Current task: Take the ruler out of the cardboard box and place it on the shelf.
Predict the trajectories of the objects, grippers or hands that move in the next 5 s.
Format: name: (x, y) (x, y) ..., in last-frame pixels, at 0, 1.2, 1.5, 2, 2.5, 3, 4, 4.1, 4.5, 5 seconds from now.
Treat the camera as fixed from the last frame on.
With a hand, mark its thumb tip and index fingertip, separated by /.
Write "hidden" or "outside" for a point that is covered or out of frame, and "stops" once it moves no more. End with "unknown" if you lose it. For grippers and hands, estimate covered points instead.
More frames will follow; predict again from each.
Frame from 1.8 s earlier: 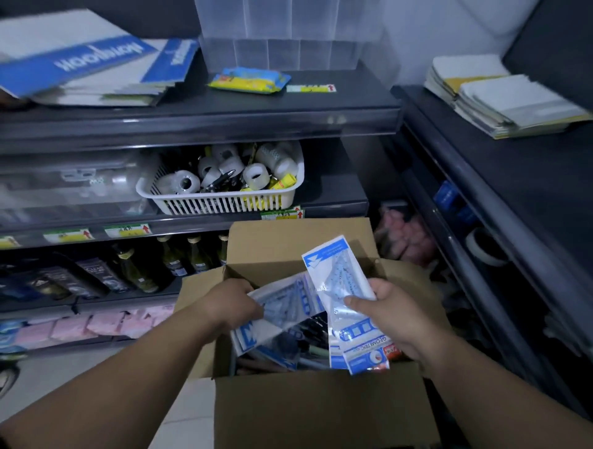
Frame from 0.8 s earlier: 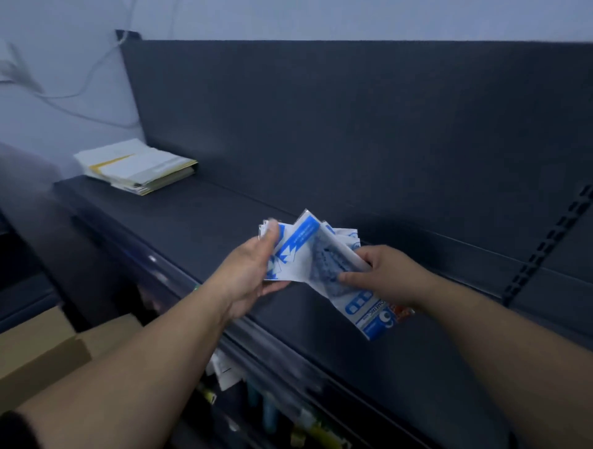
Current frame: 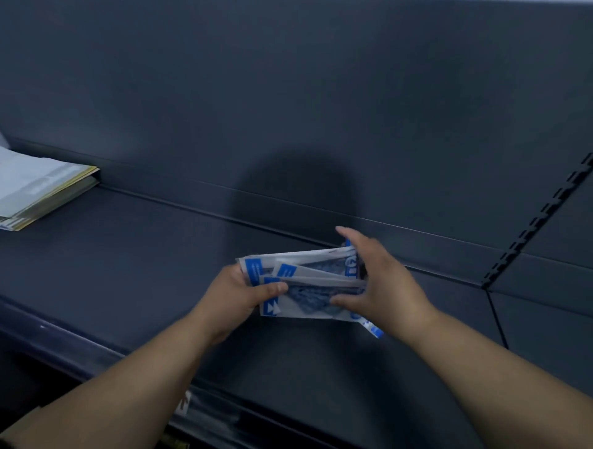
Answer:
triangle ruler pack, blue and white: (312, 296) (289, 287) (236, 248) (224, 247) (210, 248) (221, 245) stops
triangle ruler pack, blue and white: (301, 267) (280, 282) (222, 237) (207, 235) (191, 242) (207, 285) hidden hidden hidden hidden
left hand: (282, 288)/(286, 273) (255, 278)/(245, 249) (208, 235)/(192, 205) (213, 245)/(196, 221) (174, 278)/(163, 252) outside outside outside outside outside
right hand: (329, 301)/(337, 224) (301, 290)/(302, 281) (240, 250)/(245, 247) (210, 262)/(226, 230) (210, 272)/(219, 239) outside/(117, 414) outside outside outside outside

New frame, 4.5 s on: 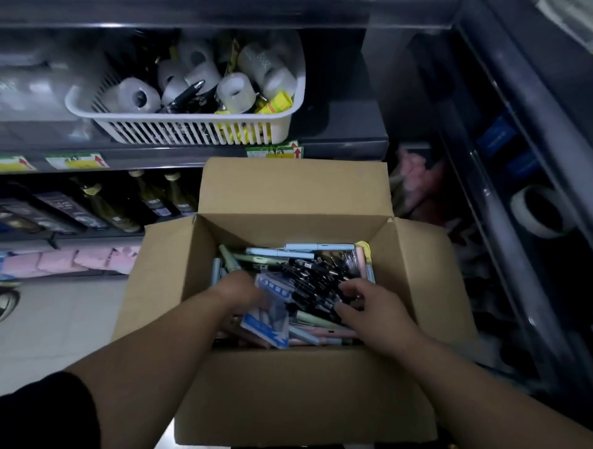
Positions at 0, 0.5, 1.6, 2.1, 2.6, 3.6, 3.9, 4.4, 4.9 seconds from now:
triangle ruler pack, blue and white: (269, 310) (305, 274) (334, 266) (337, 270) (336, 271) (413, 216) (449, 334) outside hidden
triangle ruler pack, blue and white: hidden hidden hidden hidden (274, 313) (303, 226) (367, 255) outside outside
left hand: (271, 310)/(260, 300) (285, 271)/(299, 263) (292, 293)/(275, 284) (297, 299)/(286, 298) (289, 288)/(276, 288) (298, 221)/(305, 217) (364, 245)/(376, 245) outside outside
right hand: (334, 301)/(336, 281) (319, 273)/(315, 261) (356, 272)/(353, 267) (357, 278)/(354, 274) (359, 279)/(358, 281) (446, 243)/(439, 244) (497, 315)/(506, 313) unknown

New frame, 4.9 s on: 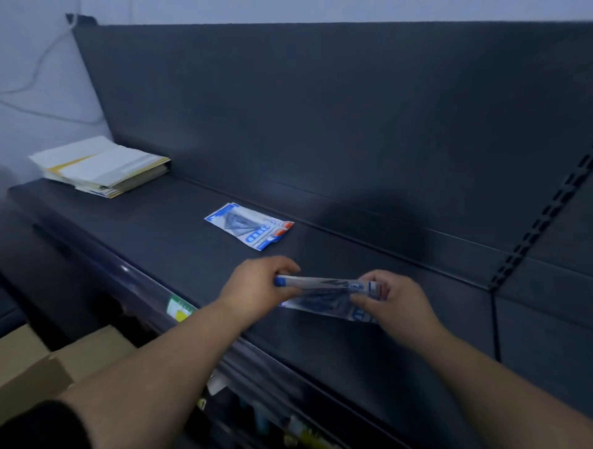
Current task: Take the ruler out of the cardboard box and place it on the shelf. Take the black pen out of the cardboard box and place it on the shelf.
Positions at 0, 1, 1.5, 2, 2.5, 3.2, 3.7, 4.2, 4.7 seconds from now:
triangle ruler pack, blue and white: (329, 296) (254, 238) (228, 240) (237, 236) (230, 236) stops
triangle ruler pack, blue and white: (329, 287) (258, 237) (237, 232) (245, 229) (242, 226) (242, 226) (242, 226) hidden hidden
left hand: (299, 288)/(300, 270) (232, 226)/(224, 207) (238, 235)/(218, 213) (246, 235)/(226, 211) (205, 258)/(188, 235) outside outside outside outside
right hand: (348, 299)/(356, 297) (268, 251)/(271, 239) (240, 234)/(262, 212) (249, 234)/(264, 213) (243, 252)/(247, 230) outside/(163, 399) outside/(77, 423) outside/(19, 427) outside/(46, 436)

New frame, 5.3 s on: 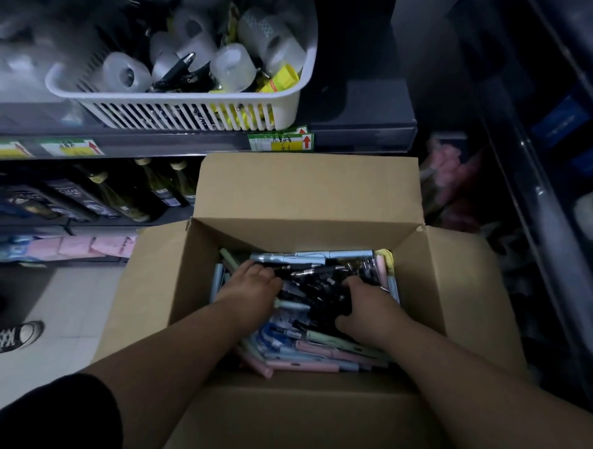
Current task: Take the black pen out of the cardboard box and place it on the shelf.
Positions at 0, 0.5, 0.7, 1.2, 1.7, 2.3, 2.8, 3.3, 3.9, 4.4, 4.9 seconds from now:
pair of pastel blue and green pens: (283, 302) (293, 267) (284, 250) (283, 269) hidden hidden hidden hidden hidden hidden hidden
bunch of black pens: (332, 294) (346, 284) (353, 284) (366, 393) hidden hidden hidden hidden hidden hidden hidden
left hand: (277, 300)/(283, 277) (298, 274)/(289, 275) (294, 257)/(290, 260) (333, 226)/(315, 247) unknown
right hand: (334, 316)/(341, 282) (345, 298)/(349, 270) (345, 285)/(350, 262) (407, 296)/(398, 276) unknown

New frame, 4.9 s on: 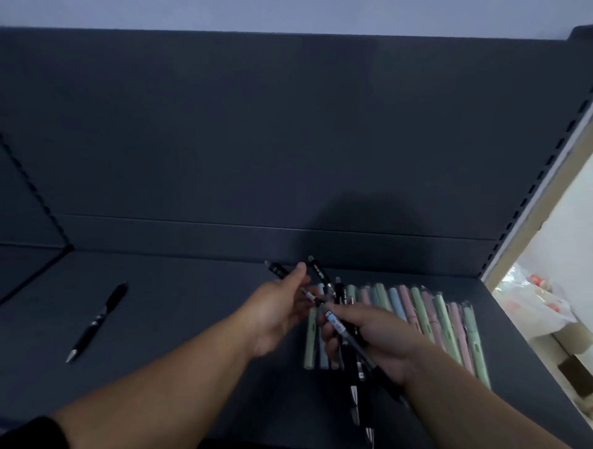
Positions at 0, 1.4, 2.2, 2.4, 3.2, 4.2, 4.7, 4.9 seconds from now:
bunch of black pens: (350, 347) (150, 320) (134, 319) (120, 313) (129, 334) (91, 318) stops
clear pen with black grip: hidden hidden hidden (62, 308) (12, 297) (13, 296) (124, 310) (170, 320)
clear pen with black grip: (335, 324) hidden hidden hidden (34, 299) (36, 296) (178, 317) (200, 326)
left hand: (304, 264)/(318, 283) (100, 308)/(101, 281) (90, 301)/(100, 284) (92, 297)/(99, 305) (72, 300)/(75, 310) (72, 301)/(71, 305) (172, 317)/(167, 316) (202, 328)/(204, 315)
right hand: (318, 310)/(315, 316) (145, 289)/(143, 288) (129, 285)/(132, 278) (121, 275)/(120, 268) (129, 301)/(120, 298) (92, 315)/(124, 294) (196, 293)/(200, 297) (214, 312)/(226, 305)

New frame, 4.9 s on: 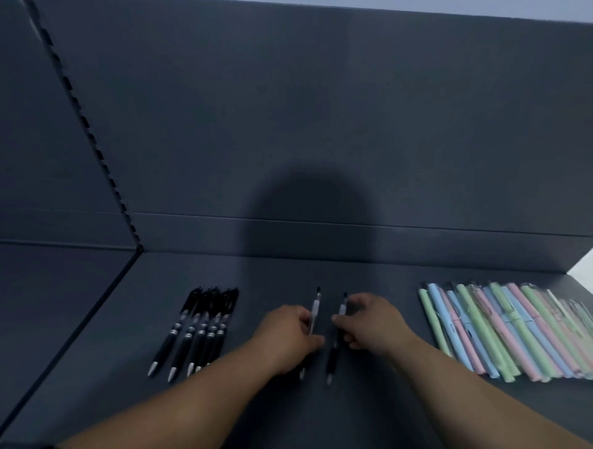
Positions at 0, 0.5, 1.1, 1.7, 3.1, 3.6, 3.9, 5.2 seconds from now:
clear pen with black grip: (311, 331) (333, 336) (303, 382) hidden hidden hidden hidden hidden
clear pen with black grip: (338, 335) (340, 337) (313, 381) hidden hidden hidden hidden hidden
left hand: (324, 335)/(316, 320) (323, 335)/(322, 318) outside unknown
right hand: (331, 317)/(340, 308) (336, 363)/(322, 327) outside/(144, 393) outside outside outside outside outside

